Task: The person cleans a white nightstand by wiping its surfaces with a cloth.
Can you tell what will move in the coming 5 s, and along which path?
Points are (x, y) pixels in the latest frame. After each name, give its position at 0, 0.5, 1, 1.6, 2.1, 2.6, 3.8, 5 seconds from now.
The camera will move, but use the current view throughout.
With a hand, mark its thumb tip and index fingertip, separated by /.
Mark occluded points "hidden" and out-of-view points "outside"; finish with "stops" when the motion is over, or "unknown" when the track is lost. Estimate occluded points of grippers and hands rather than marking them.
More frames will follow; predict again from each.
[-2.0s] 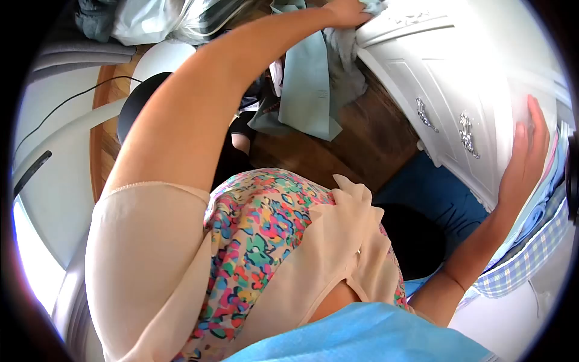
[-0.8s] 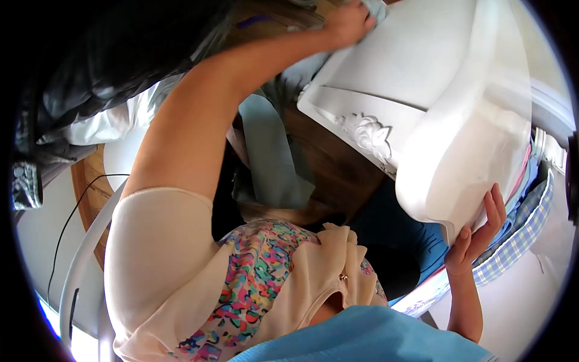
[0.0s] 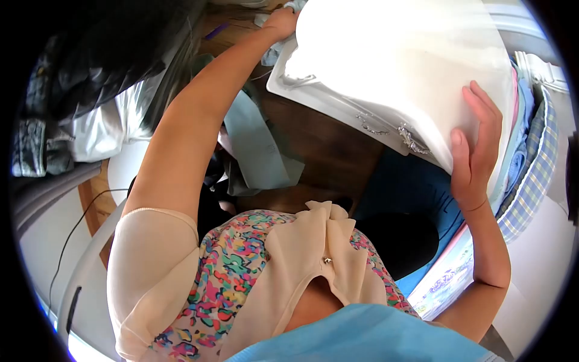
light grey cleaning cloth: (279, 32) (250, 73) (243, 67) (231, 62) (225, 56) (225, 54) (243, 56) (244, 56)
left hand: (302, 18)/(295, 19) (282, 48)/(278, 43) (265, 30)/(262, 27) (243, 27)/(248, 17) (237, 14)/(240, 12) (237, 10)/(241, 14) (259, 12)/(261, 21) (255, 11)/(255, 20)
right hand: (458, 129)/(467, 93) (470, 132)/(492, 113) (424, 145)/(466, 127) (427, 149)/(465, 141) (420, 148)/(457, 141) (425, 153)/(459, 152) (422, 150)/(464, 132) (424, 149)/(465, 133)

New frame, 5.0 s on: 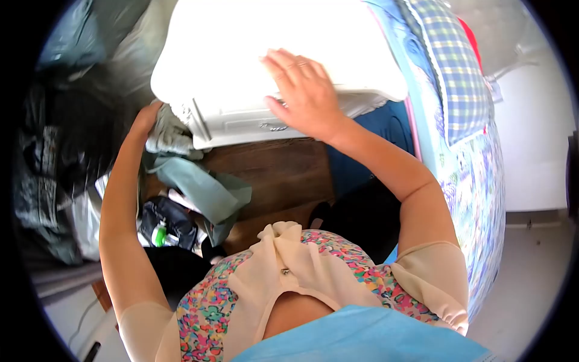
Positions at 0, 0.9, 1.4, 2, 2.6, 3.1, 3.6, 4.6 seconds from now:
light grey cleaning cloth: (170, 134) (169, 137) (168, 134) (166, 130) (164, 135) (162, 136) (166, 135) (177, 181)
left hand: (161, 100)/(166, 107) (156, 101)/(162, 108) (156, 99)/(163, 106) (158, 97)/(165, 105) (154, 98)/(157, 103) (151, 99)/(154, 105) (156, 97)/(155, 104) (104, 215)/(112, 203)
right hand: (268, 96)/(265, 60) (270, 99)/(267, 62) (271, 99)/(265, 61) (324, 109)/(355, 27) (473, 71)/(509, 42) (486, 80)/(517, 58) (240, 166)/(211, 84) (193, 178)/(159, 139)

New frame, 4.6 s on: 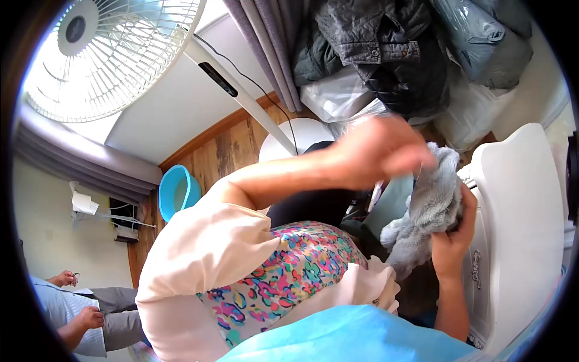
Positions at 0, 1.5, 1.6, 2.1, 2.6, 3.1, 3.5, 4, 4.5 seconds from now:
light grey cleaning cloth: (429, 204) (425, 199) (425, 198) (421, 198) (445, 167) (511, 182) (537, 158) (552, 244) hidden
left hand: (428, 161)/(420, 155) (173, 48)/(198, 36) (179, 49)/(200, 38) (356, 67)/(367, 69) (454, 168)/(461, 163) (496, 183)/(528, 173) (534, 143)/(544, 134) (546, 246)/(553, 238) unknown
right hand: (432, 217)/(457, 182) (426, 216)/(446, 178) (425, 215)/(446, 178) (421, 212)/(442, 179) (440, 188)/(471, 154) unknown

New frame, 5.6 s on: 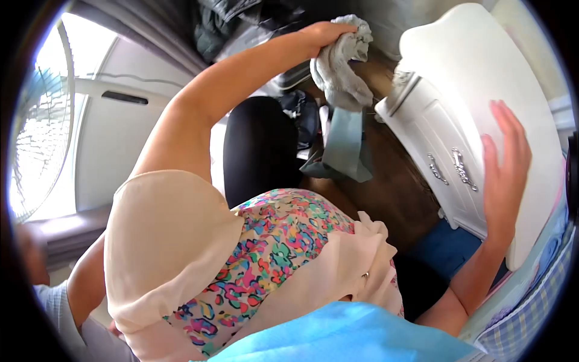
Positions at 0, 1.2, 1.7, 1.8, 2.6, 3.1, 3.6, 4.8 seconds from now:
light grey cleaning cloth: (342, 62) (390, 87) (407, 66) (459, 22) (456, 30) (454, 36) (423, 53) hidden
left hand: (356, 29)/(355, 41) (431, 67)/(433, 48) (432, 42)/(422, 45) (479, 8)/outside (449, 16)/(441, 15) (466, 18)/(475, 21) (395, 75)/(411, 66) unknown
right hand: (495, 137)/(499, 108) (512, 138)/(523, 109) (534, 196)/(553, 150) (533, 201)/(554, 155) (532, 203)/(552, 160) stops

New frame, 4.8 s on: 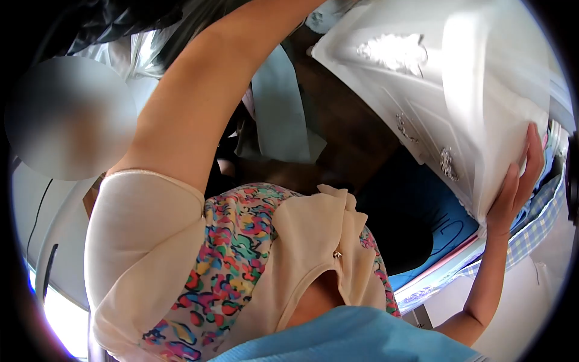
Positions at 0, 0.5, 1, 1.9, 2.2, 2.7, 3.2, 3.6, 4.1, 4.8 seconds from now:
light grey cleaning cloth: hidden hidden hidden (314, 111) (316, 103) (364, 139) (382, 164) (377, 117) (343, 100) (371, 118)

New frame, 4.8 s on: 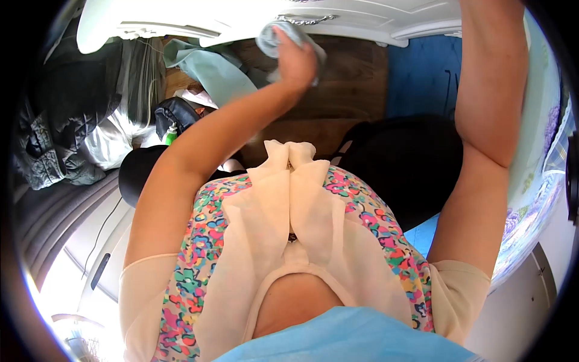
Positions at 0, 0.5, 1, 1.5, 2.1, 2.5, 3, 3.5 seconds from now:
light grey cleaning cloth: (288, 45) (243, 43) (194, 47) (145, 57) (139, 52) (173, 58) (204, 71) (208, 78)

